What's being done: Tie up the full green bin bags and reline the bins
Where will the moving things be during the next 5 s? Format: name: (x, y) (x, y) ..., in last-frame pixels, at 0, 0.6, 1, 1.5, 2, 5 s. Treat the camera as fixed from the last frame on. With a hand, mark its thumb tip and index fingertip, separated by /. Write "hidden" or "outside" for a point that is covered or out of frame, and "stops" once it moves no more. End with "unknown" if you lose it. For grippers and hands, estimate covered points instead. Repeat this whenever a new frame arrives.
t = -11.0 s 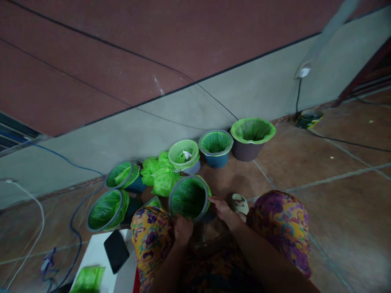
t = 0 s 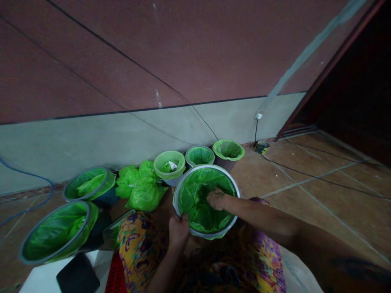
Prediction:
grey plastic bin rim ring: (206, 201) (200, 202) (201, 199) (223, 178) (250, 172) hidden
dark bin with empty green liner: (206, 203) (200, 205) (200, 201) (223, 180) (250, 173) hidden
blue bin with grey rim and filled green bag: (93, 188) (93, 188) (93, 188) (93, 188) hidden (86, 178)
left hand: (186, 215)/(186, 223) (176, 201)/(175, 204) (176, 188)/(173, 187) (206, 177)/(204, 177) (237, 174)/(233, 169) (98, 185)/(95, 185)
right hand: (209, 203)/(209, 205) (217, 174)/(220, 182) (220, 185)/(223, 188) (241, 176)/(243, 177) (262, 181)/(263, 184) (121, 179)/(122, 180)

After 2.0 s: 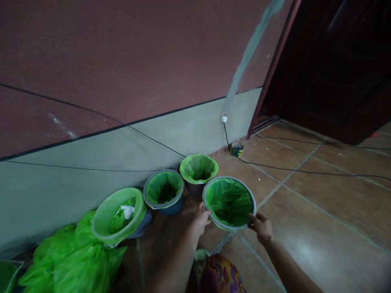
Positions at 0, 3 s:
left hand: (212, 214)/(207, 203) outside
right hand: (247, 214)/(249, 216) outside

